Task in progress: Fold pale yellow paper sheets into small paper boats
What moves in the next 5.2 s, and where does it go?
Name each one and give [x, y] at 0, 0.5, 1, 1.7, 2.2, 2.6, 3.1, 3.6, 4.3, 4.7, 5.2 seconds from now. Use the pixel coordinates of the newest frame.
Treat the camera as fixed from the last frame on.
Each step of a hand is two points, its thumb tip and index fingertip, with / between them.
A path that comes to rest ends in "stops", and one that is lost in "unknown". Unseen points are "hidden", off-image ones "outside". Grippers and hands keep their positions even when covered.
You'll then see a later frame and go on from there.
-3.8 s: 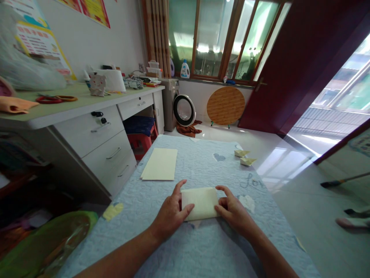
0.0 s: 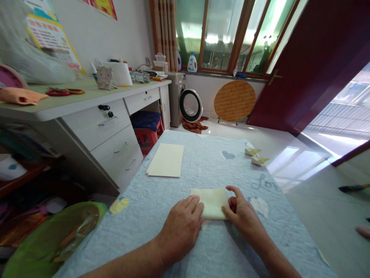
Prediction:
left hand: [200, 218]/[204, 208] [206, 231]/[210, 209] [204, 240]/[210, 212] [200, 209]/[203, 211] [197, 213]/[201, 208] [191, 216]/[197, 204] [188, 217]/[195, 204] [199, 228]/[202, 205] [201, 207]/[208, 210] [198, 202]/[208, 199] [198, 203]/[205, 204]
right hand: [225, 206]/[225, 190] [225, 207]/[227, 188] [229, 208]/[226, 190] [211, 214]/[204, 201] [205, 214]/[206, 193] [214, 217]/[209, 188] [232, 217]/[221, 189] [231, 225]/[219, 205] [228, 218]/[218, 208] [232, 207]/[229, 215] [230, 213]/[223, 207]

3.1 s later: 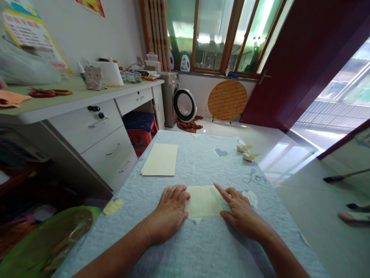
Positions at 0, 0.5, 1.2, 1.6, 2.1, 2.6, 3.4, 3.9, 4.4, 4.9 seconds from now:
left hand: [182, 213]/[190, 200] [193, 223]/[196, 201] [195, 203]/[201, 205] [192, 198]/[201, 194] [192, 199]/[198, 200] [195, 212]/[197, 216] [193, 202]/[198, 201] [194, 204]/[197, 205] [193, 207]/[198, 203] [192, 209]/[198, 204]
right hand: [225, 210]/[214, 185] [223, 217]/[212, 199] [220, 211]/[211, 202] [223, 200]/[221, 208] [222, 206]/[215, 201] [221, 215]/[215, 217] [215, 203]/[214, 186] stops

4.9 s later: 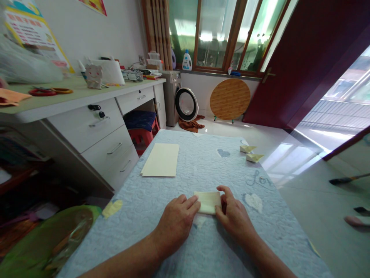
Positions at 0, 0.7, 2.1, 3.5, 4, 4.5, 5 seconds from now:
left hand: [193, 211]/[200, 206] [192, 211]/[200, 204] [199, 226]/[203, 206] [192, 212]/[196, 205] [192, 212]/[193, 210] [190, 210]/[193, 210] [190, 207]/[199, 204]
right hand: [219, 206]/[216, 190] [219, 204]/[216, 191] [214, 211]/[204, 207] [209, 213]/[206, 216] [208, 211]/[207, 215] stops

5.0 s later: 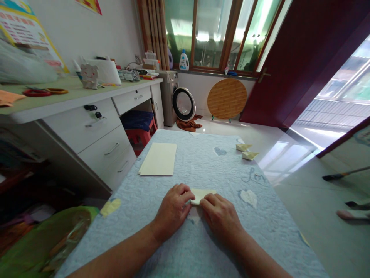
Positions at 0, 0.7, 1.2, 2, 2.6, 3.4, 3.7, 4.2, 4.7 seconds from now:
left hand: [187, 204]/[195, 201] [192, 202]/[194, 207] [191, 203]/[194, 208] [189, 205]/[194, 203] [193, 201]/[194, 201] [193, 201]/[198, 204] [192, 200]/[197, 204] [194, 203]/[195, 208] [190, 208]/[190, 214]

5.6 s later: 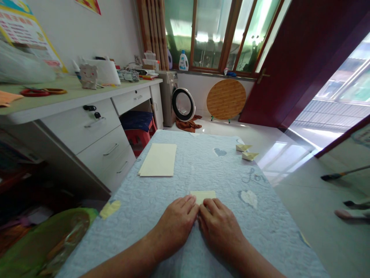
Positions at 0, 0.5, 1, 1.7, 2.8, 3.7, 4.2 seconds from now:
left hand: [192, 214]/[199, 207] [188, 222]/[195, 219] [187, 221]/[195, 218] [194, 209]/[192, 189] [190, 203]/[198, 201] [183, 201]/[193, 195] [185, 203]/[193, 194]
right hand: [201, 216]/[199, 217] [204, 227]/[197, 215] [223, 231]/[219, 213] [214, 207]/[208, 187] [218, 208]/[213, 203] [204, 207]/[204, 215] [207, 204]/[208, 211]

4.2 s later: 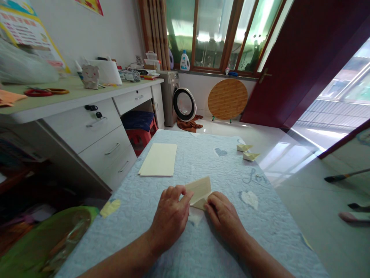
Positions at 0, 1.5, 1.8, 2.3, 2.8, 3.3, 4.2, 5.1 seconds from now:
left hand: [185, 203]/[194, 194] [191, 203]/[193, 204] [192, 211]/[198, 208] [197, 219]/[203, 211] [193, 219]/[199, 213] [192, 219]/[201, 212] [191, 218]/[199, 212] [188, 216]/[193, 217]
right hand: [207, 204]/[208, 212] [209, 202]/[211, 209] [209, 201]/[211, 208] [209, 201]/[211, 208] [209, 200]/[210, 207] [209, 200]/[210, 208] [202, 203]/[207, 202] [224, 209]/[217, 197]

